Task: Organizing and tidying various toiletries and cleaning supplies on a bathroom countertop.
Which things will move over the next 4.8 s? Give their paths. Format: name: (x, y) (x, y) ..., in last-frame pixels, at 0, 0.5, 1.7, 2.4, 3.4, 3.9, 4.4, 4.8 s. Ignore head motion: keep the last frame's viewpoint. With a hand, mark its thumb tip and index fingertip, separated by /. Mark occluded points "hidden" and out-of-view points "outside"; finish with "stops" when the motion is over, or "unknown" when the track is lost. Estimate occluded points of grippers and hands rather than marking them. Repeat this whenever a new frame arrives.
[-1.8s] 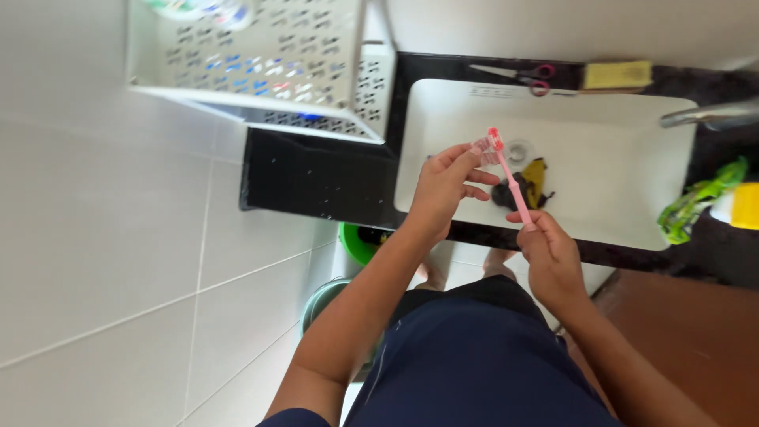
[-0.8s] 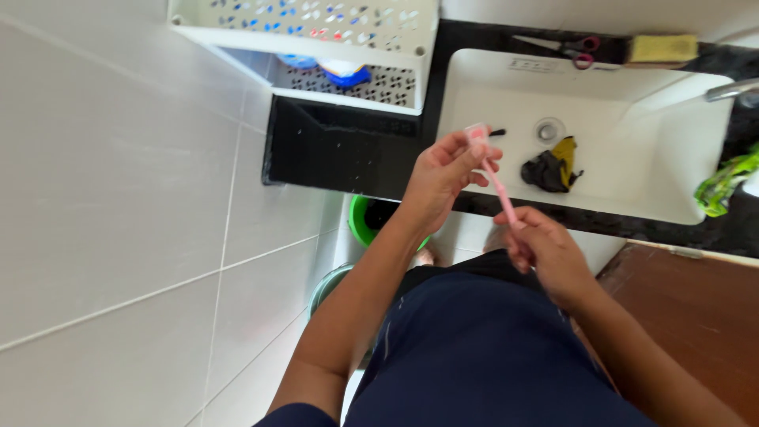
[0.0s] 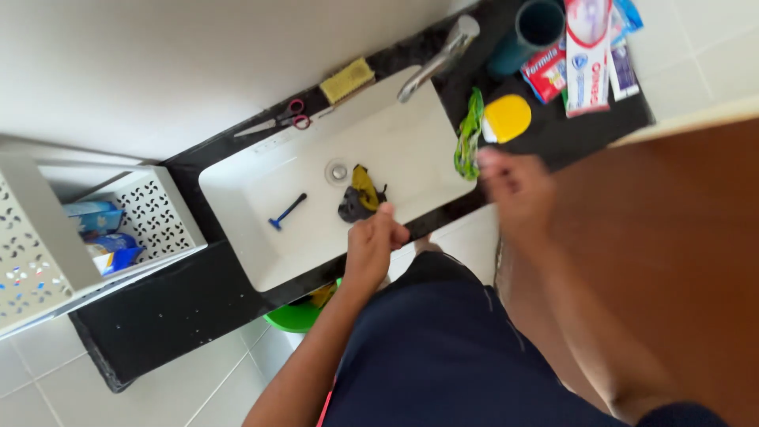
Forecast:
pink toothbrush with clear head cap: (487, 178) (538, 135) (577, 131) stops
black and yellow cloth: (361, 197) (361, 197) (342, 213) hidden hidden (357, 197) (372, 180) (366, 175)
left hand: (388, 210)/(401, 234) (380, 215)/(375, 201) (290, 317)/(292, 311) (320, 203)/(341, 202) (337, 194)/(355, 200) (343, 172)/(357, 178) (362, 155)/(368, 172) (366, 170)/(358, 163)
right hand: (489, 166)/(488, 157) (533, 131)/(539, 122) (350, 214)/(339, 203) (313, 209)/(317, 210) (323, 192)/(327, 193) (348, 175)/(354, 142) (418, 157)/(419, 141) (393, 178)/(387, 165)

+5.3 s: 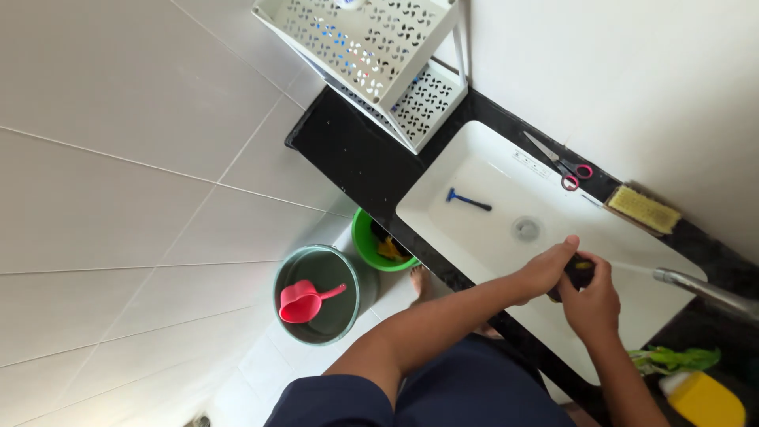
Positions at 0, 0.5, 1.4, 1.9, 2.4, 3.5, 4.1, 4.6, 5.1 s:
black and yellow cloth: (575, 272) (565, 275) (553, 288) (500, 284) (494, 281) (504, 274) (530, 301) (560, 317) (560, 317)
left hand: (571, 237)/(581, 258) (531, 250)/(516, 255) (377, 163)/(358, 157) unknown
right hand: (555, 274)/(581, 255) (555, 271)/(580, 261) (533, 281)/(557, 271) (480, 271)/(501, 266) (474, 266)/(495, 259) (498, 267)/(521, 263) (536, 306)/(559, 303) outside outside

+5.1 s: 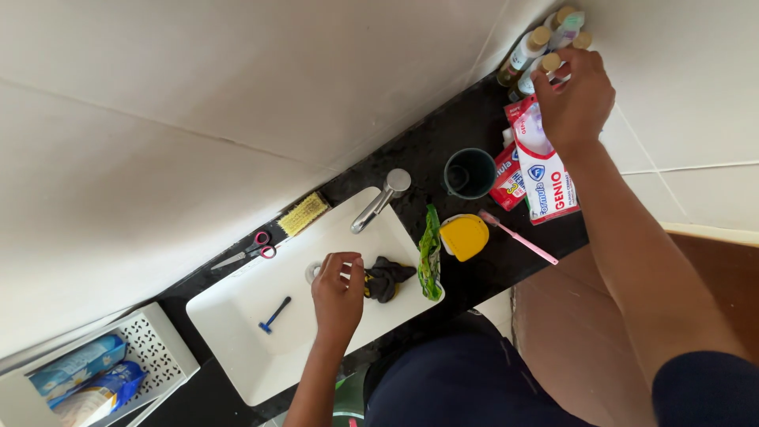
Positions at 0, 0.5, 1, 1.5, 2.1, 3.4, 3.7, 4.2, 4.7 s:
black and yellow cloth: (387, 279) (387, 279) (387, 279) (387, 279) (387, 279) hidden (338, 308) (357, 279) (354, 271)
left hand: (359, 261)/(359, 260) (360, 260)/(359, 261) (335, 248)/(347, 253) (357, 217)/(364, 224) (364, 197)/(362, 207) (276, 309)/(272, 300) (319, 316)/(303, 304) (327, 383)/(303, 365) (303, 413)/(290, 402)
right hand: (538, 77)/(559, 57) (541, 72)/(561, 59) (557, 126)/(562, 126) (379, 247)/(372, 258) (348, 227)/(345, 235) (355, 268)/(344, 269) (343, 311)/(336, 307) (345, 294)/(347, 281) (345, 306)/(346, 286)

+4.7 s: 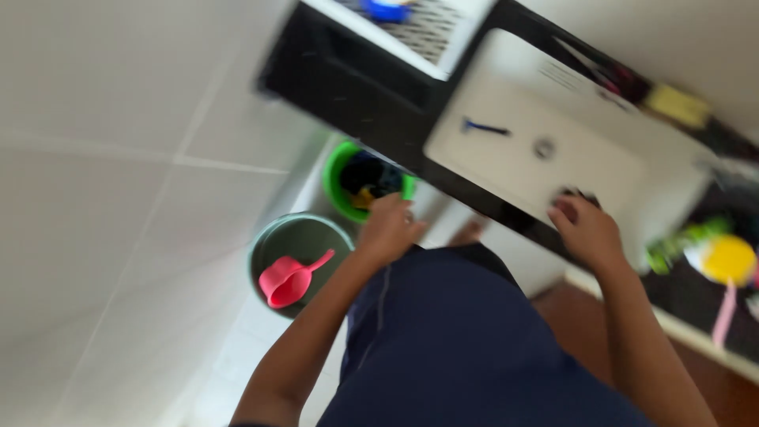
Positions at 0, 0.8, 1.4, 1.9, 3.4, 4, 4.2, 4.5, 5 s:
black and yellow cloth: (575, 202) (598, 207) stops
tall teal cup: outside outside outside outside (368, 79) stops
yellow and white soap box: (725, 259) (725, 259) (725, 259) (725, 259) (725, 259) outside outside (757, 270) outside
left hand: (423, 225)/(412, 204) (562, 234)/(558, 214) (569, 230)/(559, 211) (571, 224)/(568, 178) (524, 182)/(513, 158) outside (751, 274)/(751, 249) (738, 269)/(747, 247) outside
right hand: (553, 212)/(561, 202) (732, 318)/(754, 317) outside (671, 248)/(727, 212) (711, 276)/outside (733, 275)/(710, 275) (731, 276)/(723, 276) (723, 271)/(726, 264) outside

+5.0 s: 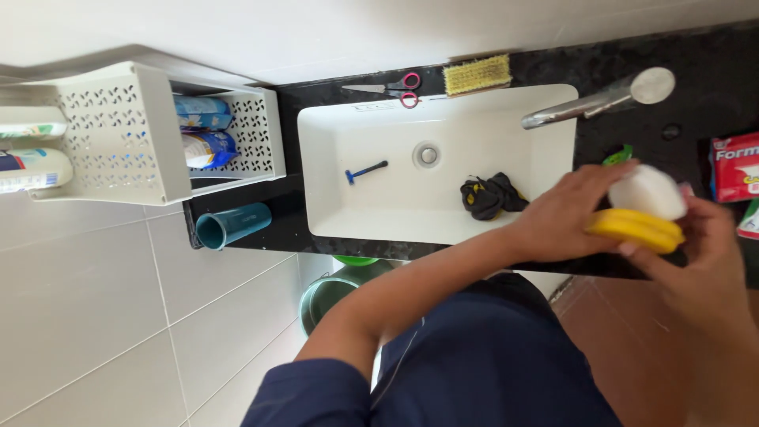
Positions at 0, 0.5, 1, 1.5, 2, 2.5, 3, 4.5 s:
yellow and white soap box: (640, 213) (431, 183) (357, 140) (312, 84) (305, 85) (304, 92) stops
crumpled green plastic wrapper: (617, 157) (617, 157) (617, 157) (617, 157) (576, 204) (390, 192) (369, 175) (369, 175)
bunch of toothpaste and toothbrush packets: (738, 172) (738, 172) (738, 172) (738, 172) (738, 172) (738, 172) (738, 172) (754, 251)
left hand: (618, 241)/(627, 167) (416, 203)/(395, 158) (349, 151)/(340, 152) (306, 82)/(311, 89) (297, 86)/(300, 88) (328, 175)/(317, 169) (612, 250)/(617, 216) outside
right hand: (629, 241)/(679, 200) (427, 205)/(430, 154) (381, 174)/(394, 140) (542, 215)/(616, 190) (562, 199)/(606, 184) (385, 194)/(407, 168) outside outside

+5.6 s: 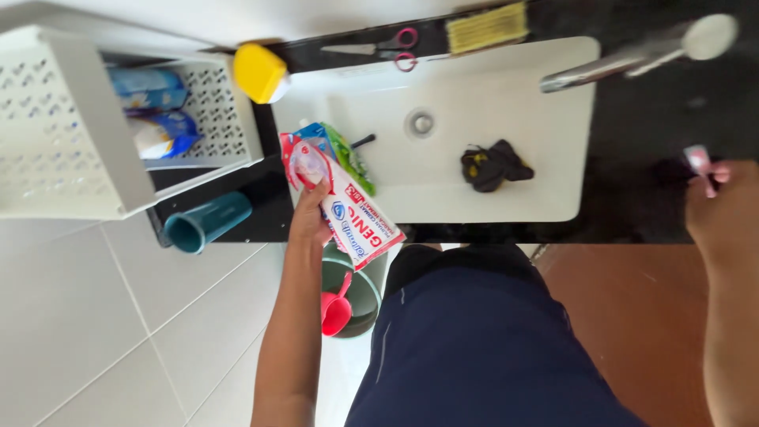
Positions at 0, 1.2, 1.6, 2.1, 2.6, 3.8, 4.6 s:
pink toothbrush with clear head cap: (707, 178) (697, 154) (622, 195) (632, 178) (642, 161) stops
bunch of toothpaste and toothbrush packets: (337, 199) (482, 199) (590, 230) (673, 237) (757, 204) hidden outside
left hand: (326, 180)/(329, 167) (472, 169)/(472, 156) (578, 197)/(572, 184) (645, 212)/(639, 197) (719, 195)/(669, 164) (260, 296)/(279, 281) (445, 285)/(436, 282)
right hand: (703, 187)/(717, 180) (710, 128)/(721, 125) (638, 173)/(649, 170) (655, 195)/(662, 189) (713, 205)/(732, 186) (552, 207)/(567, 187) (499, 300)/(502, 300)

